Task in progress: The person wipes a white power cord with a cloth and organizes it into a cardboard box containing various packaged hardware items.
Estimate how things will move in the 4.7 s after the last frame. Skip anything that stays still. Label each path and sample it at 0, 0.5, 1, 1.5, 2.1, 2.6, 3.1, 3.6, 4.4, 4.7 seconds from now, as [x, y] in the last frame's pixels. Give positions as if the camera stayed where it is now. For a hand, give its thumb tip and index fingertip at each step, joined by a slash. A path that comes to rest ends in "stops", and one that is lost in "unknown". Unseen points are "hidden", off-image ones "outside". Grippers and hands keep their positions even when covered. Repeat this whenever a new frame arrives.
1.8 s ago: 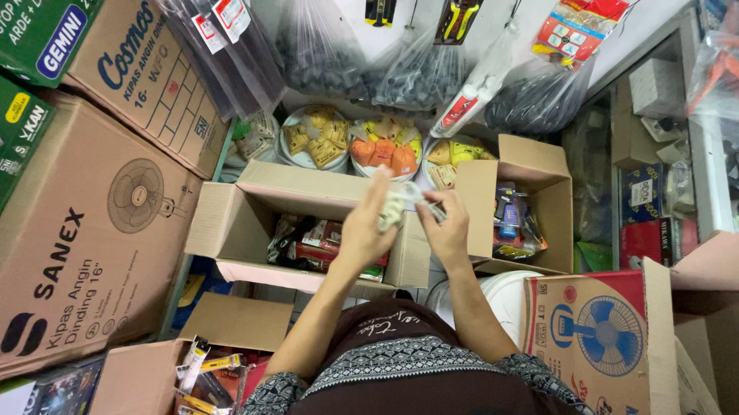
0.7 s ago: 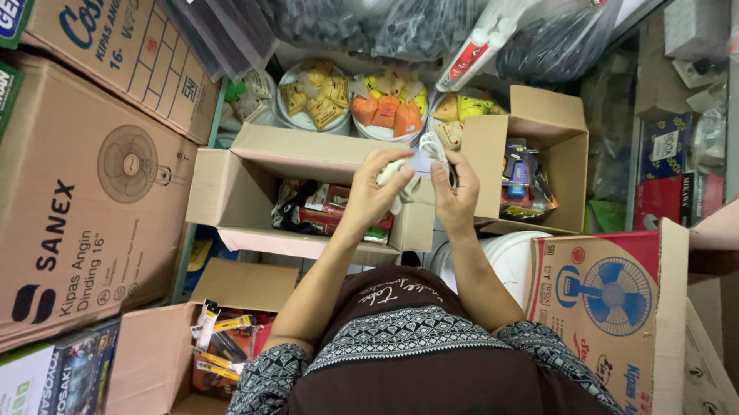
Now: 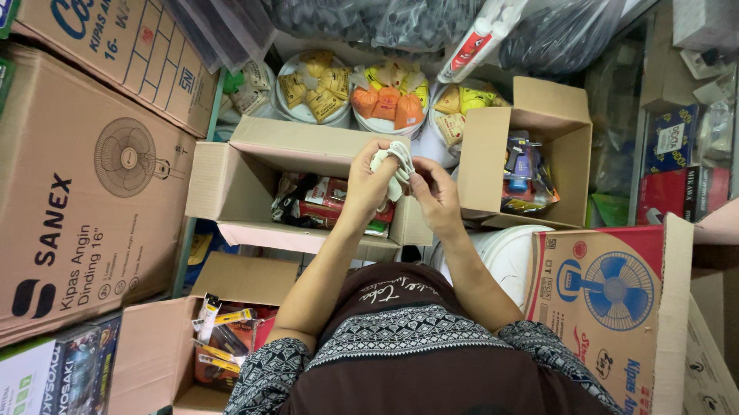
pale cream wiping cloth: [390, 173] [393, 179] [394, 181] [374, 184] [480, 22] outside outside outside outside outside
bundled white power cord: [403, 160] [410, 167] [412, 173] [443, 141] outside outside outside outside outside outside
left hand: [397, 156]/[399, 152] [405, 165]/[404, 165] [406, 164]/[404, 169] [382, 169]/[379, 168] [473, 40]/outside outside outside outside outside outside
right hand: [414, 177]/[410, 159] [421, 170]/[425, 162] [409, 189]/[404, 175] [453, 165]/[454, 151] outside outside outside outside outside [471, 27]/outside

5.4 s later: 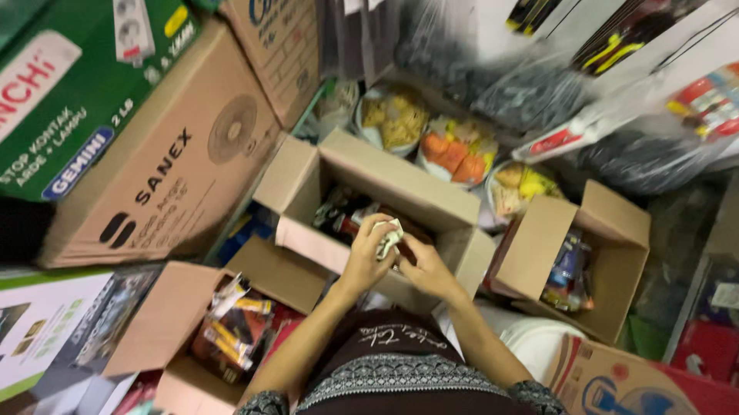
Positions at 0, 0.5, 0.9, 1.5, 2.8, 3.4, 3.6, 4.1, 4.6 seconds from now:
pale cream wiping cloth: [388, 239] [353, 233] [332, 230] [336, 223] [295, 215] [341, 222] [358, 225] [471, 246] [568, 261]
bundled white power cord: hidden hidden hidden hidden hidden [374, 196] [393, 198] [467, 221] [482, 216]
left hand: [393, 250]/[394, 227] [333, 236]/[337, 228] [336, 227]/[335, 222] [341, 224]/[334, 219] [332, 214]/[333, 202] [338, 216]/[340, 207] [373, 218]/[370, 207] [469, 220]/[482, 222] [490, 218]/[504, 209]
right hand: [398, 258]/[393, 231] [378, 272]/[383, 258] [378, 271]/[386, 261] [370, 233]/[368, 225] [350, 215]/[345, 202] [392, 210]/[392, 204] [414, 221]/[418, 215] [458, 254]/[485, 229] [551, 269]/[557, 256]

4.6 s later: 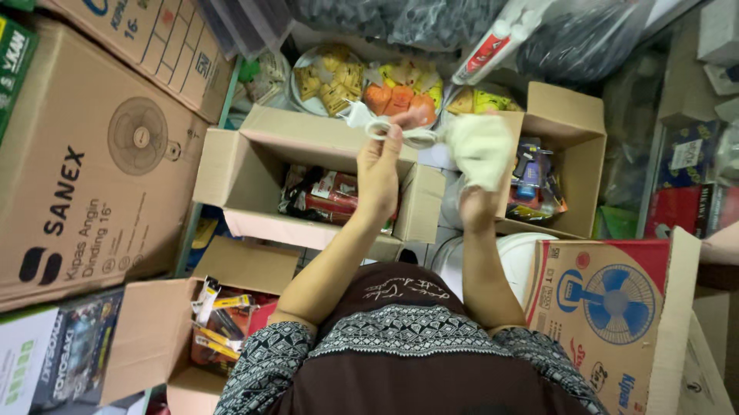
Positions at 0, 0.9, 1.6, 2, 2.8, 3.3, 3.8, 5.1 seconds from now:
pale cream wiping cloth: [480, 148] [446, 159] [417, 173] [496, 174] [489, 172] [448, 185] [452, 169] [415, 181]
bundled white power cord: [390, 130] [402, 144] [440, 140] [451, 175] [450, 168] [427, 176] [432, 177] [401, 139]
left hand: [397, 129]/[411, 116] [424, 154]/[443, 140] [429, 209]/[440, 195] [429, 192]/[437, 176] [423, 188]/[434, 168] [421, 183]/[425, 175] [424, 186]/[430, 177] [403, 156]/[412, 149]
right hand: [466, 162]/[470, 146] [457, 159]/[450, 134] [445, 170]/[448, 145] [504, 156]/[476, 153] [474, 150]/[496, 140] [456, 165]/[453, 159] [472, 158]/[464, 146] [404, 178]/[415, 144]

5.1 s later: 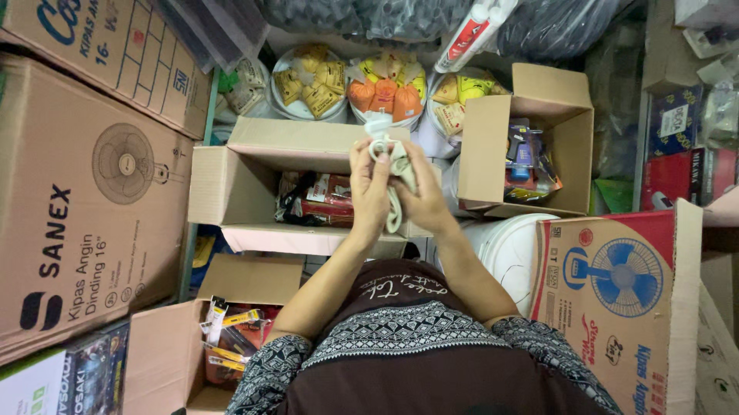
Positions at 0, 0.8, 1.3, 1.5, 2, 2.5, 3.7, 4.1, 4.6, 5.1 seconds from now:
pale cream wiping cloth: [400, 179] [411, 161] [444, 170] [464, 156] [424, 166] [420, 164] [419, 171] [399, 150] [407, 173] [420, 174]
bundled white power cord: [380, 138] [365, 158] [423, 164] [418, 147] [407, 166] [400, 175] [403, 174] [398, 164] [393, 160] [409, 167]
left hand: [384, 155]/[393, 146] [387, 158]/[383, 148] [420, 180]/[421, 155] [408, 169]/[406, 145] [406, 174]/[407, 160] [412, 174]/[404, 163] [408, 180]/[407, 171] [402, 173]/[407, 168] [398, 170]/[405, 161] [413, 175]/[412, 171]
right hand: [389, 177]/[395, 142] [414, 158]/[418, 140] [479, 151]/[461, 136] [498, 146]/[486, 131] [425, 157]/[429, 140] [428, 161]/[434, 144] [436, 151]/[426, 153] [415, 161]/[413, 146] [413, 170]/[414, 150] [425, 160]/[421, 155]

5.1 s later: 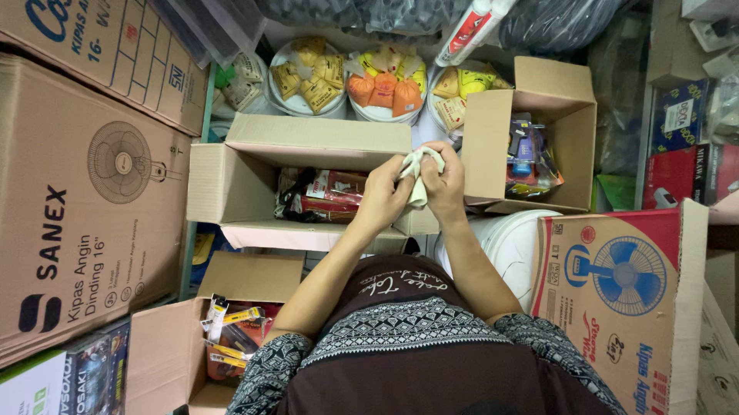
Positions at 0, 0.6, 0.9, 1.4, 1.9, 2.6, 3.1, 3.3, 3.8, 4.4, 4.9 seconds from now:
pale cream wiping cloth: [420, 173] [406, 174] [425, 168] [421, 173] [400, 178] [417, 200] [398, 205] [401, 205] [477, 127] hidden hidden
bundled white power cord: [409, 166] [397, 161] [416, 178] [407, 178] [402, 168] [394, 153] [365, 151] [381, 149] [476, 57] outside hidden
left hand: [413, 174]/[413, 170] [405, 170]/[414, 161] [416, 188]/[418, 173] [414, 184]/[418, 188] [409, 190]/[413, 186] [397, 164]/[404, 145] [365, 150]/[368, 139] [382, 152]/[383, 137] [468, 152]/[470, 96] outside outside
right hand: [426, 158]/[421, 153] [414, 161]/[411, 153] [446, 148]/[440, 141] [432, 153]/[427, 147] [405, 171]/[405, 155] [414, 177]/[417, 167] [391, 181]/[384, 170] [401, 175]/[395, 164] [474, 119]/[481, 106] outside outside

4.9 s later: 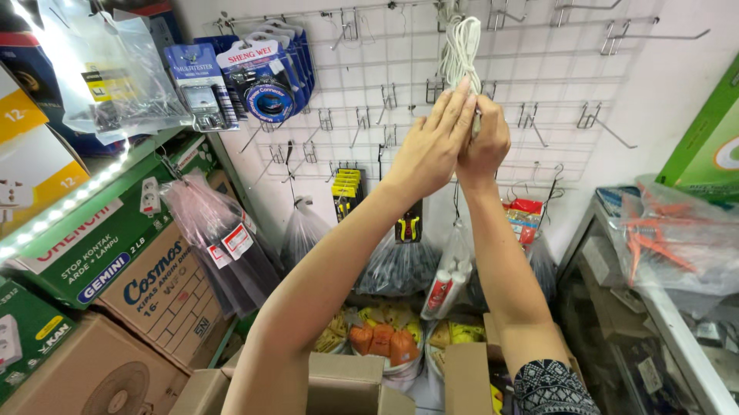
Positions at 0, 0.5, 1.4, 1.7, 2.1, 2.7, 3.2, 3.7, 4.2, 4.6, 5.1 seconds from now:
pale cream wiping cloth: hidden [457, 135] [481, 91] [478, 89] [488, 91] [480, 101] [468, 148] [323, 299] outside outside outside
bundled white power cord: [464, 55] [462, 30] [453, 31] [458, 31] [462, 26] [456, 41] [448, 84] hidden hidden hidden hidden
left hand: [450, 147]/[468, 96] [445, 108]/[466, 69] [448, 83]/[466, 38] [452, 87]/[472, 38] [449, 86]/[468, 39] [451, 100]/[467, 51] [426, 174]/[450, 136] [331, 322]/[310, 285] outside outside outside
right hand: [467, 106]/[476, 98] [466, 71]/[473, 59] [467, 55]/[459, 29] [462, 51]/[453, 23] [484, 59]/[475, 40] [475, 65]/[472, 37] [471, 102]/[471, 93] [368, 290]/[335, 273] outside outside outside

